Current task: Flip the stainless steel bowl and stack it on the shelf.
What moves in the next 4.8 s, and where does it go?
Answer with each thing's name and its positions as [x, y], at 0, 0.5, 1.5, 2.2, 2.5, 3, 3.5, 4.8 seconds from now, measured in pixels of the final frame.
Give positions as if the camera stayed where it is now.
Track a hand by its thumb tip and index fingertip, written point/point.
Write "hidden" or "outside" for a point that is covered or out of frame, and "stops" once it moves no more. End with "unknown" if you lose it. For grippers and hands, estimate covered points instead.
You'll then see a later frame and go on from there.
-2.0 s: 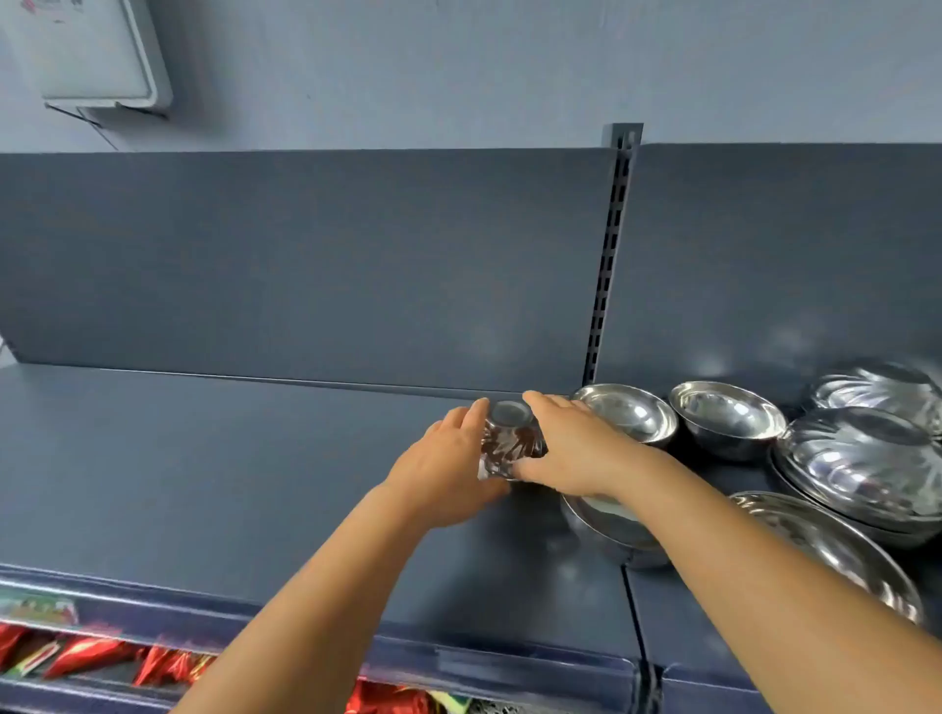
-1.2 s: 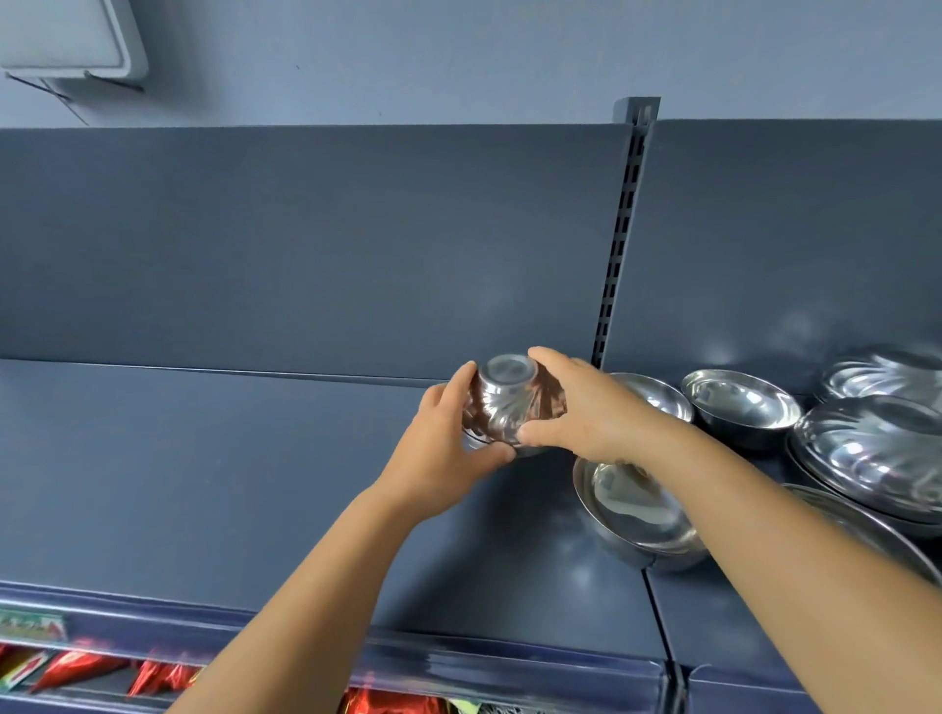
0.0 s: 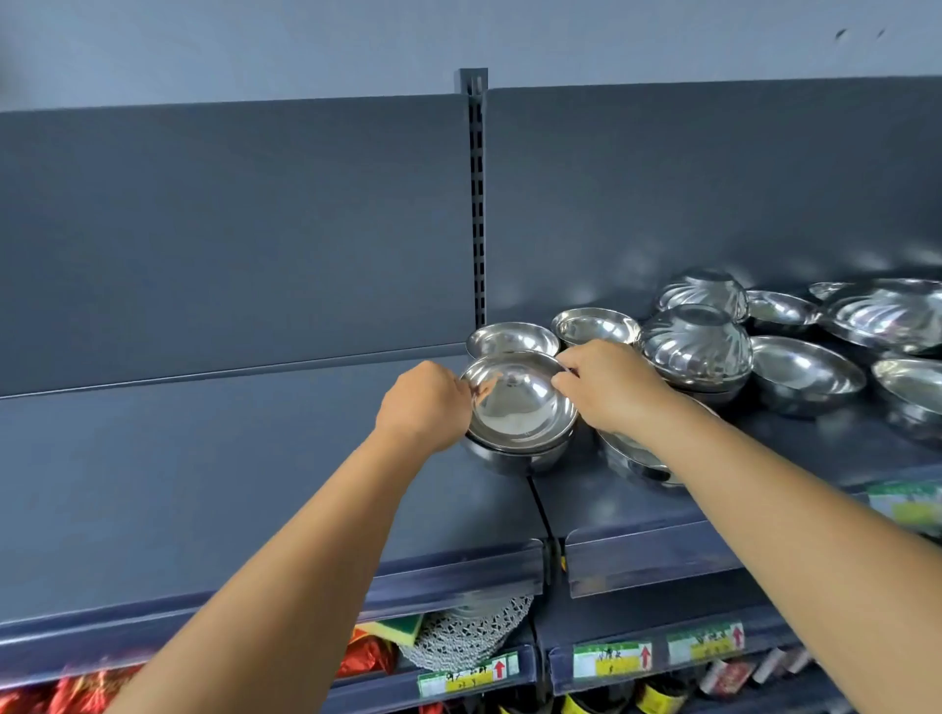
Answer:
stainless steel bowl: [517, 402] [486, 407] [491, 441] stops
stainless steel bowl: [642, 453] [642, 453] [642, 453] [650, 367] [519, 344] [481, 390] [480, 418] [480, 418]
stainless steel bowl: [512, 340] [512, 340] [512, 340] [512, 340] [512, 340] [512, 340] [512, 340] [454, 347]
stainless steel bowl: [596, 327] [596, 327] [596, 327] [596, 327] [596, 327] [596, 327] [596, 327] [536, 336]
left hand: [449, 383]/[444, 411] [416, 400]/[431, 410] [694, 488]/[643, 380] [684, 421]/[609, 314] [553, 397]/[461, 312] [504, 434]/[456, 384] [456, 317]/[437, 355] [407, 349]/[414, 360]
right hand: [562, 373]/[584, 392] [546, 376]/[544, 397] [701, 452]/[726, 368] [666, 429]/[663, 358] [552, 409]/[546, 347] [507, 430]/[515, 371] [543, 345]/[543, 322] [558, 330]/[554, 331]

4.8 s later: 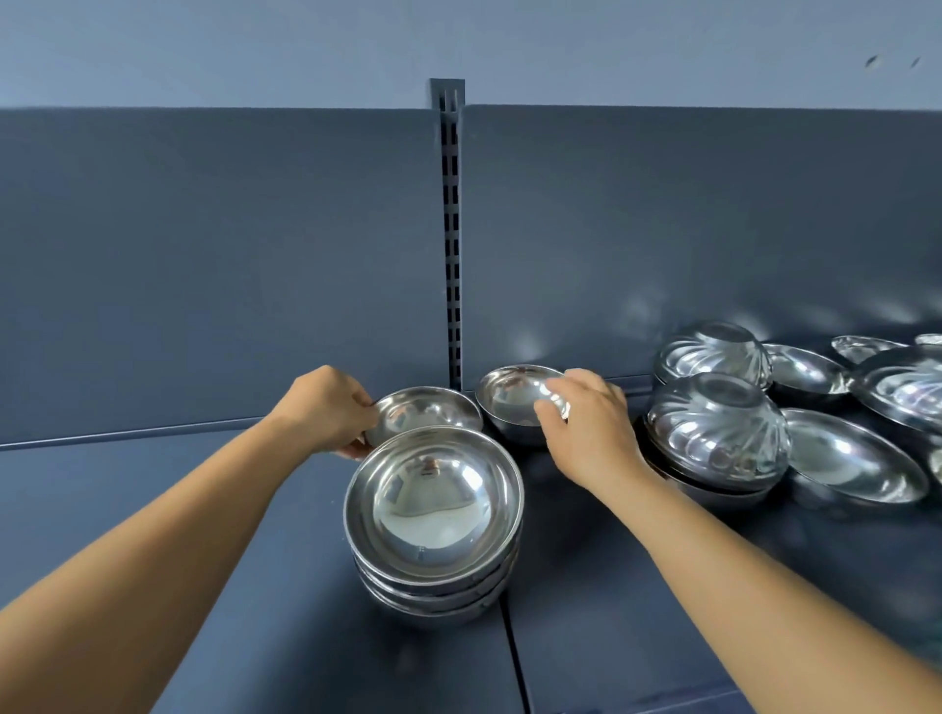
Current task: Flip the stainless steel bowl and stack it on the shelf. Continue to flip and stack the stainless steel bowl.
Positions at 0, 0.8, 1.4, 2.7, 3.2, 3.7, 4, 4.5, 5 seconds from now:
stainless steel bowl: [421, 414] [382, 336] [430, 497] [461, 545] stops
stainless steel bowl: [521, 400] [540, 309] [484, 397] [486, 489] stops
stainless steel bowl: [717, 428] [717, 428] [717, 428] [717, 428] [737, 427] [717, 421] [716, 419] [700, 383] [625, 401]
left hand: [363, 416]/[370, 429] [291, 350]/[328, 355] [320, 470]/[361, 496] [504, 415]/[468, 438] [795, 478]/[745, 369] [792, 483]/[711, 359] [783, 491]/[713, 360] [772, 455]/[702, 332] [677, 414]/[622, 430]
right hand: [547, 398]/[542, 395] [593, 324]/[572, 312] [562, 381]/[515, 373] [569, 407]/[554, 383] [802, 447]/[785, 353] [792, 492]/[765, 389] [782, 482]/[760, 381] [758, 427]/[752, 333] [749, 424]/[719, 372]

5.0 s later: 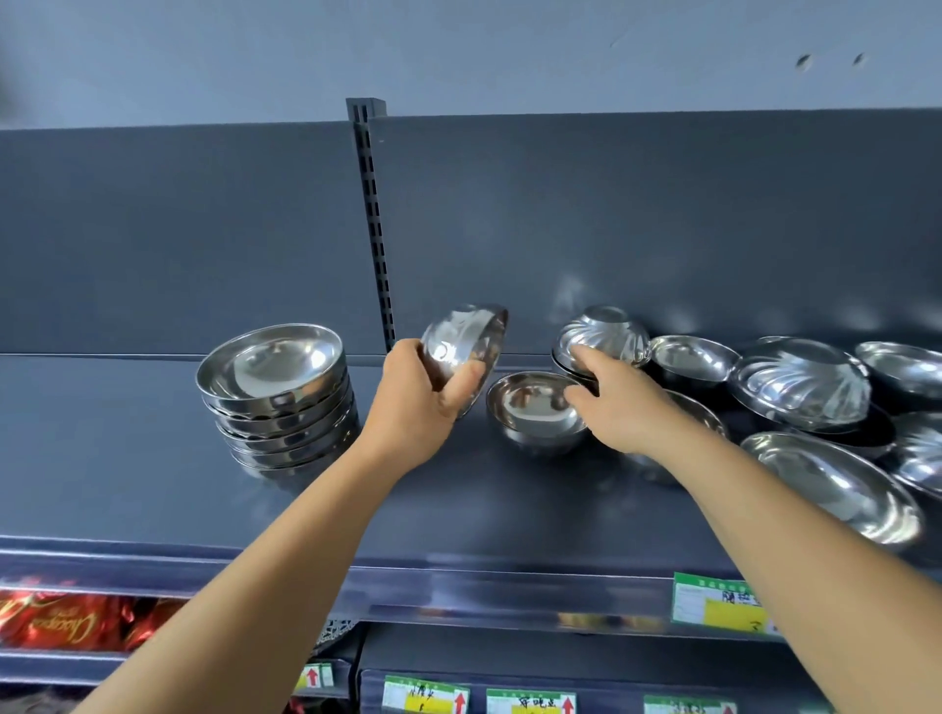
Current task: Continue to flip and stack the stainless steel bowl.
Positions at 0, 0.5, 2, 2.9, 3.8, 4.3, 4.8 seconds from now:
stainless steel bowl: [464, 353] [444, 395] [230, 300] [273, 378] stops
stainless steel bowl: [537, 411] [531, 415] [344, 264] [260, 330] stops
stainless steel bowl: [692, 423] [692, 423] [692, 423] [692, 423] [692, 423] [692, 423] [665, 427]
stainless steel bowl: [835, 487] [835, 487] [835, 487] [835, 487] [835, 487] [835, 487] [751, 485]
left hand: [477, 359]/[447, 373] [455, 384]/[415, 421] [146, 285]/[185, 317] [173, 286]/[195, 314] [367, 337]/[381, 304] [652, 449]/[640, 379] [663, 422]/[626, 393]
right hand: [569, 384]/[568, 342] [566, 400]/[577, 396] [442, 267]/[444, 291] [352, 310]/[339, 312] [408, 337]/[425, 320] [673, 417]/[663, 366] [826, 460]/[795, 410]

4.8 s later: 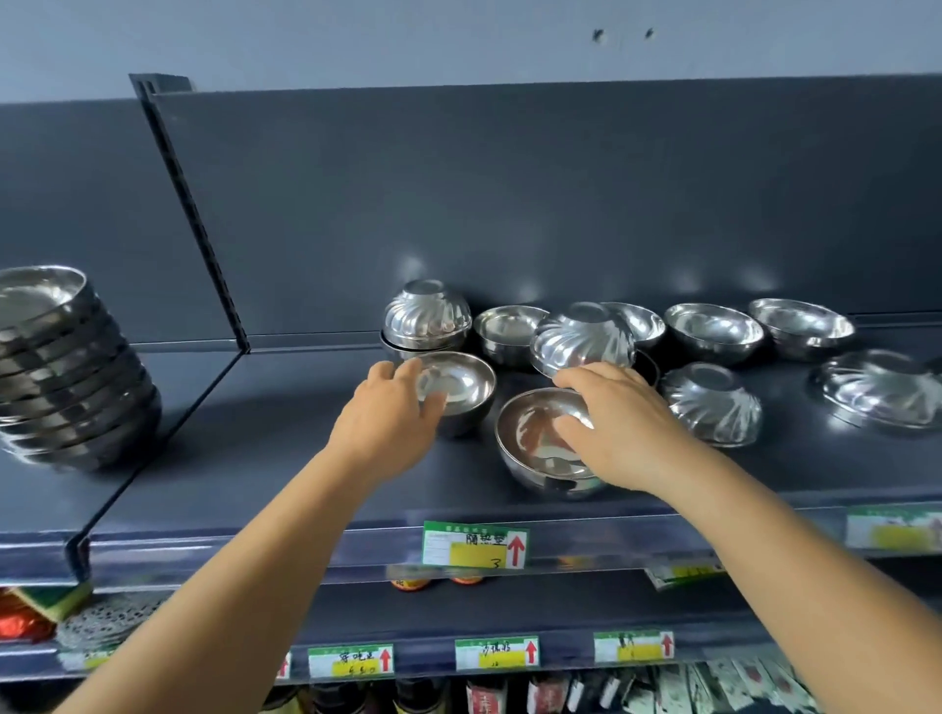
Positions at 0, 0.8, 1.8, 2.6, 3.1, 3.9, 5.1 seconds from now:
stainless steel bowl: [452, 390] [383, 405] [370, 451] stops
stainless steel bowl: [551, 440] [520, 390] [405, 401] [411, 431] stops
stainless steel bowl: [427, 312] [427, 312] [427, 312] [426, 309] [410, 282] [325, 293] [368, 369]
stainless steel bowl: [412, 349] [412, 349] [412, 349] [412, 349] [412, 349] [419, 333] [420, 275]
left hand: [437, 385]/[420, 361] [331, 402]/[339, 412] [328, 379]/[304, 404] [414, 341]/[399, 317] [399, 307]/[375, 248] [264, 272]/[264, 306] [319, 348]/[289, 374]
right hand: [558, 409]/[551, 366] [578, 384]/[568, 376] [435, 364]/[431, 391] [410, 342]/[454, 310] [415, 287]/[454, 257] [438, 334]/[455, 351] [462, 289]/[446, 297]

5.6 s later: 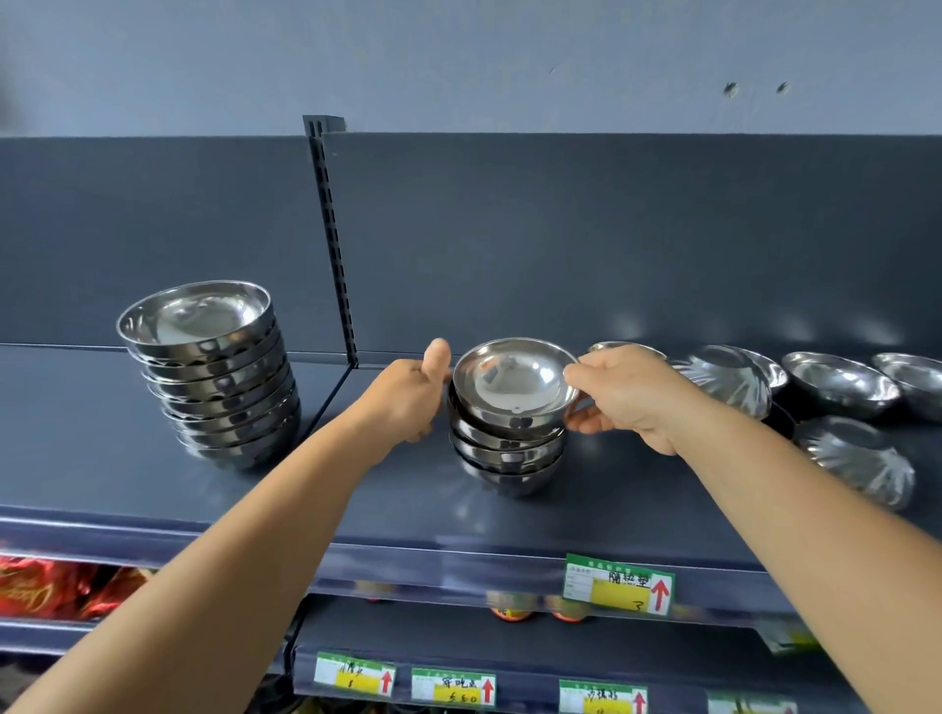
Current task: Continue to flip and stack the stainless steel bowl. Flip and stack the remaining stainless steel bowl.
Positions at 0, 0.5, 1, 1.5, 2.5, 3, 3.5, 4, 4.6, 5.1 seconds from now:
stainless steel bowl: [515, 383] [514, 389] [513, 388] [500, 393] stops
stainless steel bowl: [723, 380] [723, 380] [723, 380] [724, 382] [727, 387] [704, 388] [699, 377] [681, 331] [655, 252] [497, 354]
stainless steel bowl: [753, 435] [753, 435] [753, 435] [753, 435] [753, 435] [732, 429] [715, 424] [724, 380] [779, 271] [590, 296]
left hand: [445, 341]/[457, 389] [449, 377]/[443, 407] [463, 364]/[452, 401] [605, 365]/[584, 335] [700, 439]/[732, 344] [697, 431]/[681, 345] [691, 416]/[670, 340] [687, 354]/[642, 315] [593, 256]/[602, 278] [434, 336]/[448, 350]
right hand: [571, 376]/[559, 395] [570, 365]/[551, 390] [576, 366]/[554, 395] [656, 342]/[648, 336] [791, 423]/[784, 407] [767, 412]/[766, 414] [760, 407]/[746, 405] [792, 380]/[782, 388] [849, 294]/[819, 300] [663, 304]/[631, 308]

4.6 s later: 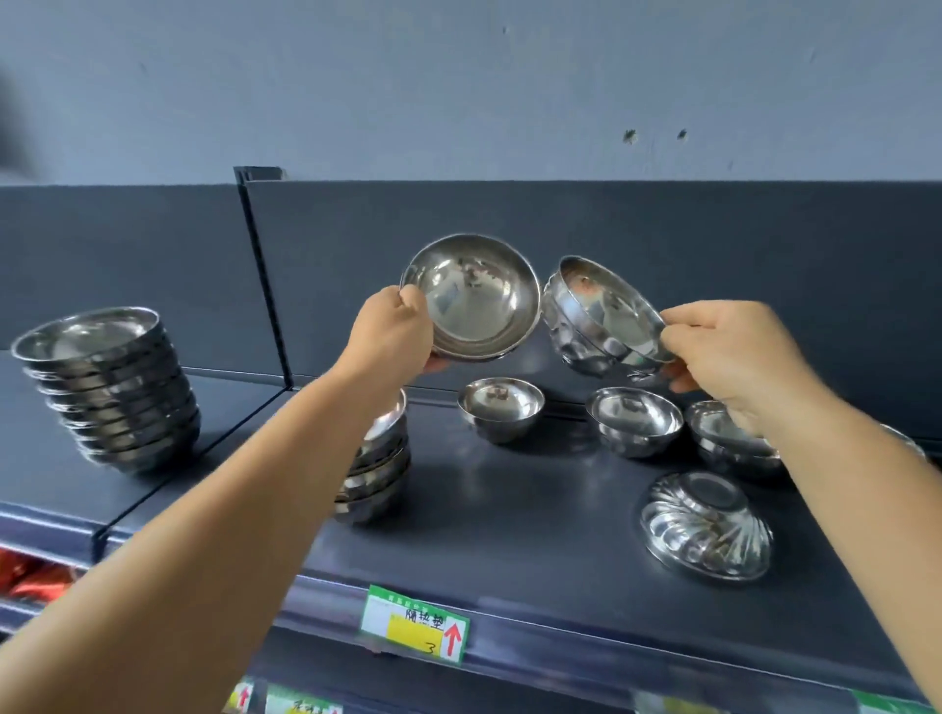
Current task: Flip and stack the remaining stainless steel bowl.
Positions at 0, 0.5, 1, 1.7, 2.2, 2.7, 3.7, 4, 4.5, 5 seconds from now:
stainless steel bowl: [368, 505] [368, 505] [368, 505] [349, 505] [303, 479] stops
stainless steel bowl: [374, 478] [374, 478] [374, 478] [348, 484] [301, 459] [308, 457] stops
stainless steel bowl: [341, 469] [341, 469] [341, 469] [341, 467] [292, 444] [297, 442] [305, 440] stops
stainless steel bowl: [381, 427] [381, 427] [381, 427] [353, 453] [293, 431] [307, 427] stops
stainless steel bowl: [471, 296] [332, 385] [347, 432] [348, 435] [298, 413] [306, 408] stops
stainless steel bowl: [605, 318] [411, 335] [350, 377] [351, 383] [300, 365] stops
stainless steel bowl: [705, 526] [705, 526] [705, 526] [705, 526] [705, 526] [705, 526] [709, 517] [702, 515] [594, 396] [502, 371]
left hand: [407, 297]/[436, 318] [277, 365]/[297, 378] [283, 362]/[299, 397] [282, 358]/[338, 397] [243, 350]/[284, 388] [285, 342]/[289, 362] [702, 565]/[667, 478] [687, 562]/[666, 457] [567, 393]/[564, 345] [450, 370]/[458, 385]
right hand: [672, 344]/[650, 349] [477, 345]/[452, 347] [412, 365]/[400, 375] [389, 374]/[382, 393] [338, 357]/[323, 390] [338, 359]/[369, 343] [695, 567]/[730, 447] [697, 574]/[716, 469] [620, 362]/[608, 379] [607, 375]/[607, 357]

